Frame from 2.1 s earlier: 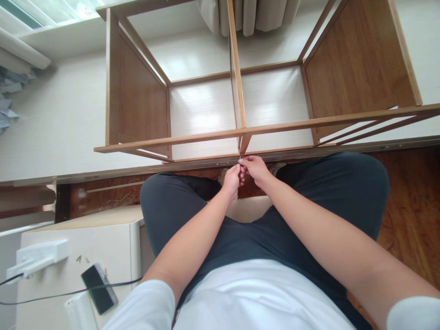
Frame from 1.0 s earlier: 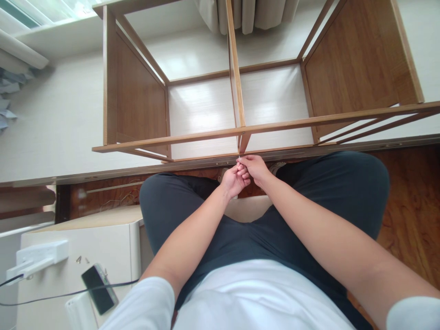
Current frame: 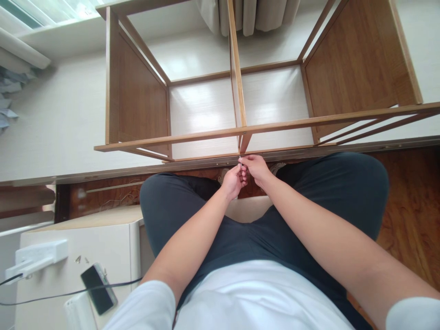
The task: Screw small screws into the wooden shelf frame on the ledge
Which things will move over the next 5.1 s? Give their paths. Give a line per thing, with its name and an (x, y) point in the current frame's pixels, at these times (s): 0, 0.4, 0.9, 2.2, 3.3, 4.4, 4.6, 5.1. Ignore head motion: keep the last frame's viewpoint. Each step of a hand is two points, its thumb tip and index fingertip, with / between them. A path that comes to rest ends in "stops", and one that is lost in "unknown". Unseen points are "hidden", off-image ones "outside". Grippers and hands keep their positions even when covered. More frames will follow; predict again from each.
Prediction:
left hand: (243, 161)/(243, 170) (244, 162)/(240, 174) (244, 164)/(236, 176) (244, 165)/(243, 175) stops

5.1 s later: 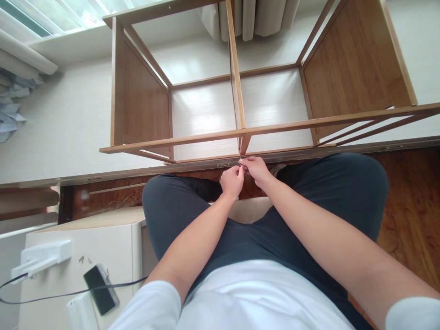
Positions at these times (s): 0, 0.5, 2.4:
left hand: (242, 167)/(245, 174) (244, 166)/(246, 175) (243, 144)/(240, 149)

